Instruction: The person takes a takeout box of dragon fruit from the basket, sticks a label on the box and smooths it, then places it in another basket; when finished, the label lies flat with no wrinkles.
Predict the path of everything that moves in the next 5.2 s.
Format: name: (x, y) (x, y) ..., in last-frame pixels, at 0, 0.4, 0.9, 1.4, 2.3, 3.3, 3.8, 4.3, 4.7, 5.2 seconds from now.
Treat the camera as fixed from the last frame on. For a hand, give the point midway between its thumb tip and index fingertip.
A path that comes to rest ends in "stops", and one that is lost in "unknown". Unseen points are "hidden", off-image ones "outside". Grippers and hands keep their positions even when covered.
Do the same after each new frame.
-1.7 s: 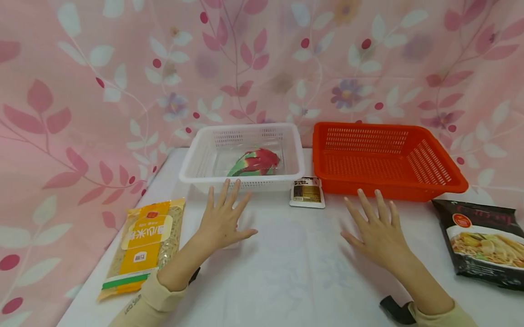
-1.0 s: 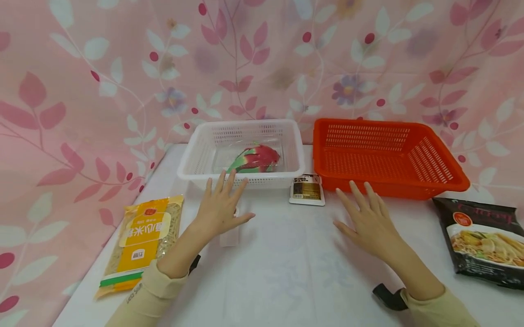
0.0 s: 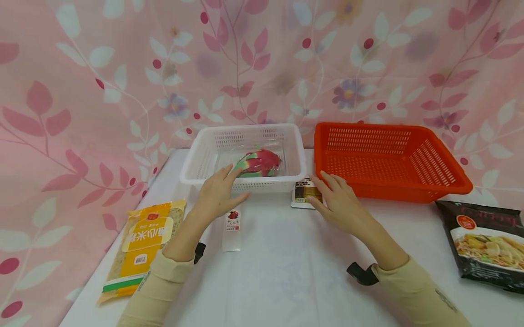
clear plastic box of dragon fruit: (254, 161) (254, 161) (254, 161) (254, 161) (251, 163) (251, 162) (250, 158) (251, 152) (257, 151) (270, 153)
left hand: (243, 181) (236, 169) (232, 162) (223, 156) (229, 157) (231, 158) (228, 153) (228, 143) (232, 140) (240, 146)
right hand: (308, 189) (295, 175) (281, 162) (276, 152) (268, 154) (267, 154) (267, 149) (272, 140) (280, 136) (295, 143)

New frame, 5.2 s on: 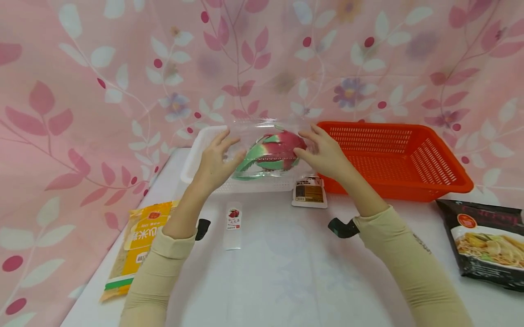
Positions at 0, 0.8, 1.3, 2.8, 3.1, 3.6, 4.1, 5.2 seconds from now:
clear plastic box of dragon fruit: (271, 151) (300, 182) (310, 206) (313, 231) stops
left hand: (241, 144) (266, 184) (277, 210) (285, 235) (285, 234) (280, 232) (261, 223) (236, 230)
right hand: (295, 141) (330, 179) (345, 209) (342, 237) (341, 236) (342, 238) (343, 239) (339, 242)

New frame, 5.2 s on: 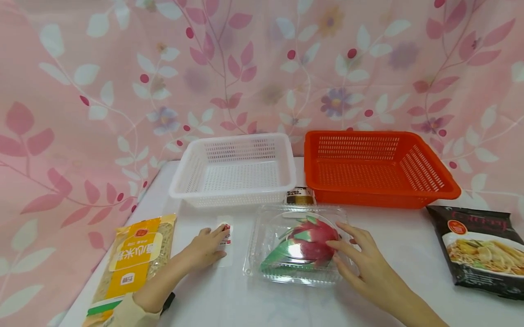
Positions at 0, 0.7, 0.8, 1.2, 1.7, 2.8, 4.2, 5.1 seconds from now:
white printed fruit label sticker: (225, 233) (227, 239) (227, 239) (225, 238) (227, 238) (229, 224) (288, 245) (283, 258)
white label backing strip: (225, 257) (225, 261) (225, 261) (224, 253) (225, 254) (226, 237) (291, 233) (281, 285)
left hand: (225, 244) (226, 244) (226, 245) (219, 243) (221, 242) (227, 224) (285, 243) (293, 256)
right hand: (328, 254) (328, 258) (327, 258) (324, 259) (324, 263) (313, 263) (295, 242) (295, 247)

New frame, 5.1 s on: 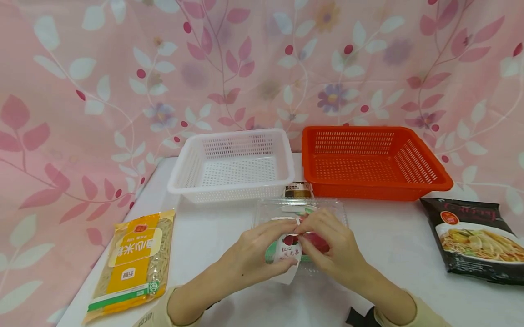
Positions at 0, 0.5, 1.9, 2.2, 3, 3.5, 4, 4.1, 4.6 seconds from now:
white printed fruit label sticker: (289, 245) (286, 247) (310, 231) (310, 229) (312, 228) (309, 227) (308, 226) stops
white label backing strip: (285, 273) (283, 230) (246, 231) (235, 230) (230, 250) (220, 262) (223, 240) stops
left hand: (295, 247) (291, 246) (249, 231) (236, 230) (234, 244) (227, 248) (225, 237) (227, 232) (246, 226)
right hand: (297, 238) (299, 240) (310, 224) (312, 223) (313, 223) (312, 222) stops

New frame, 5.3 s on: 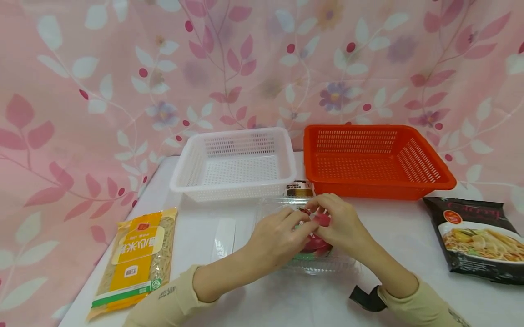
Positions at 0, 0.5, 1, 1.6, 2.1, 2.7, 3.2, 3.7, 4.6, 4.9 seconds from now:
white printed fruit label sticker: (306, 214) (307, 214) (305, 222) stops
left hand: (313, 230) (310, 226) (301, 233) (297, 235) (296, 236) (297, 237) (300, 239) (316, 254) (313, 256) (303, 257)

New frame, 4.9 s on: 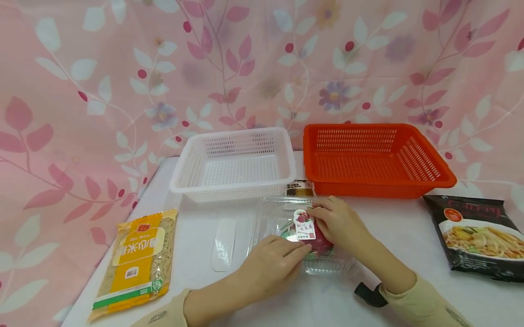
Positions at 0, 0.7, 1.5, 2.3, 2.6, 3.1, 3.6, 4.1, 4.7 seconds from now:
clear plastic box of dragon fruit: (300, 235) (303, 234) (304, 234) (315, 234) (324, 227) (348, 198) (371, 160) (377, 145) (362, 153)
white printed fruit label sticker: (304, 224) (303, 224) (305, 224) (316, 223) (326, 217) (348, 188) (374, 147) (380, 130) (365, 144)
left hand: (304, 256) (276, 230) (286, 235) (294, 232) (300, 228) (322, 202) (348, 157) (355, 135) (345, 147)
right hand: (310, 216) (329, 230) (332, 229) (341, 227) (353, 219) (380, 193) (406, 149) (409, 130) (388, 142)

